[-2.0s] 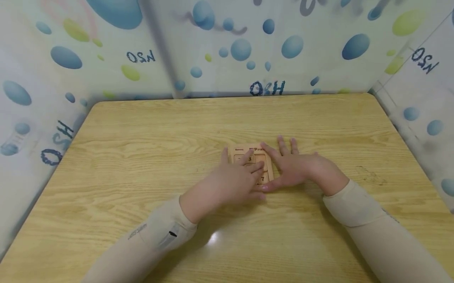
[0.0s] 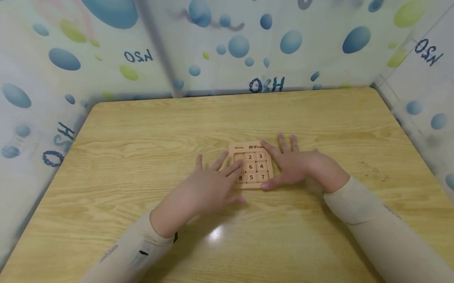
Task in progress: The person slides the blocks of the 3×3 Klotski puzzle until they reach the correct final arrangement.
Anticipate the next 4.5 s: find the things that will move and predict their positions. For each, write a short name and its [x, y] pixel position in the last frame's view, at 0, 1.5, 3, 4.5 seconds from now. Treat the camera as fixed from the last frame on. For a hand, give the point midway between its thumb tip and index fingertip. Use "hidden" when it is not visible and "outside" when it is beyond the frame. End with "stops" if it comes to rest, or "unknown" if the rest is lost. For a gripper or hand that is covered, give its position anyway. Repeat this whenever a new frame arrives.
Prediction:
wooden tile numbered 6: [250, 167] [250, 167] [240, 167] [239, 167]
wooden tile numbered 7: [262, 177] [262, 177] [262, 177] [252, 177]
left hand: [242, 183] [242, 177] [237, 185] [250, 192]

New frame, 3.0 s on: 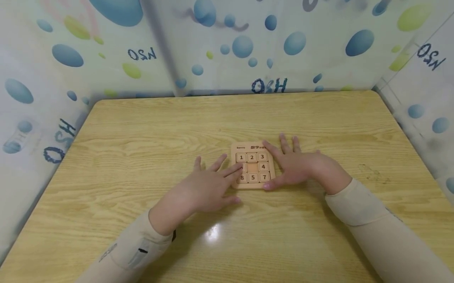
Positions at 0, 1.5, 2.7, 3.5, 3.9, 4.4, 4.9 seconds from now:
wooden tile numbered 5: [253, 178] [253, 178] [255, 168] [263, 167] stops
wooden tile numbered 6: [242, 167] [241, 167] [241, 167] [241, 167] [241, 167] [242, 168] [243, 177]
wooden tile numbered 7: [265, 177] [254, 177] hidden [253, 167] [247, 167] stops
wooden tile numbered 8: [242, 178] hidden hidden hidden [243, 178] [254, 177] [254, 177]
left hand: [239, 185] [252, 192] [257, 186] [249, 181] [239, 194] [241, 186] [248, 193]

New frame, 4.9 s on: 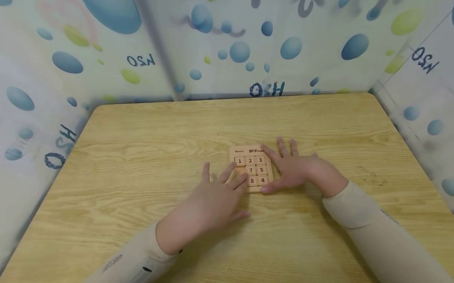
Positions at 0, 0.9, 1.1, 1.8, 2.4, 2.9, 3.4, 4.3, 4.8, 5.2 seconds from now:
wooden tile numbered 4: [262, 180] [262, 180] [262, 180] [260, 171] [260, 169] [260, 169] [260, 169] [250, 170] stops
wooden tile numbered 5: [262, 170] [261, 170] [251, 170] [250, 170] [250, 170] [250, 170] [250, 180] stops
wooden tile numbered 8: [252, 181] hidden hidden hidden [251, 181] [261, 181] [263, 180] [263, 180] [262, 174] [261, 170]
left hand: [247, 196] [262, 188] [256, 187] [257, 186] [246, 198] [256, 199] [247, 197] [246, 189] unknown

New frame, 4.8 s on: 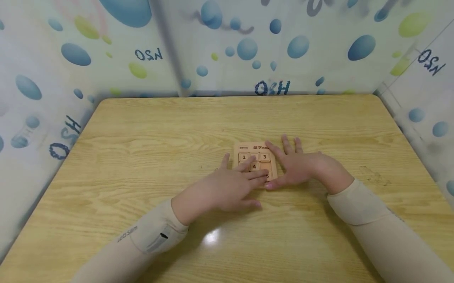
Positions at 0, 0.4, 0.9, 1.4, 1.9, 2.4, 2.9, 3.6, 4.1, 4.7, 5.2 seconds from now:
wooden tile numbered 4: [254, 167] [254, 167] [254, 167] [254, 167] [254, 167] [254, 167] [254, 167] [254, 166] [246, 167] stops
wooden tile numbered 5: [256, 177] [256, 177] [255, 176] [267, 176] stops
wooden tile numbered 7: [244, 167] [244, 167] [244, 167] [244, 167] [244, 167] [245, 168] [245, 177] [245, 177] [245, 178] [245, 178] hidden

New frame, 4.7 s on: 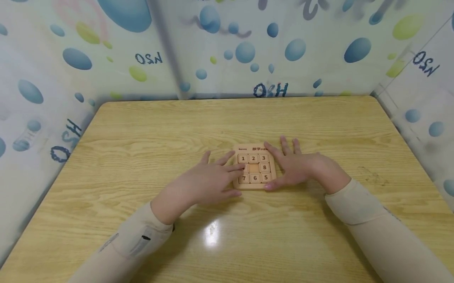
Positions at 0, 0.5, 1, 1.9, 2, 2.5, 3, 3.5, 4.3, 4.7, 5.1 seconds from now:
wooden tile numbered 5: [266, 178] [266, 178] [266, 178] [265, 177] [265, 177] [257, 177] stops
wooden tile numbered 6: [255, 178] [255, 177] [255, 176] [254, 168] [254, 168] [254, 168] [254, 168] [254, 168] [254, 168] [255, 167] [264, 167]
wooden tile numbered 8: [265, 167] [265, 167] [265, 167] [265, 167] [265, 167] [265, 167] [265, 167] [266, 175] stops
left hand: [241, 183] [253, 191] [252, 194] [260, 189] [261, 192] [256, 191] [262, 183] [265, 184] [262, 192] [256, 187] [262, 184]

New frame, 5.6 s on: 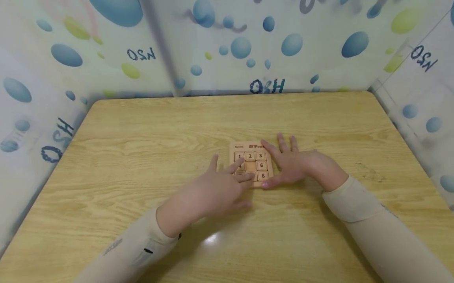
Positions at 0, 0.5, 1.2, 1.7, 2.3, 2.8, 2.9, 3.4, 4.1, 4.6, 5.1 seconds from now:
wooden tile numbered 5: [251, 176] [250, 166] [250, 165] [250, 165] [250, 165] [251, 168] [251, 171] hidden hidden hidden [251, 176]
wooden tile numbered 6: [262, 165] [262, 165] [262, 165] [262, 165] [262, 165] [262, 165] [262, 165] [260, 166] [251, 165] stops
wooden tile numbered 8: [263, 175] [263, 175] [263, 175] [263, 175] [263, 175] [263, 175] [263, 175] [263, 175] [262, 175] [261, 166] [261, 165]
left hand: [250, 192] [249, 183] [236, 192] [235, 193] [256, 193] [252, 186] [252, 190] [263, 184] [254, 192] [255, 181] [245, 195]

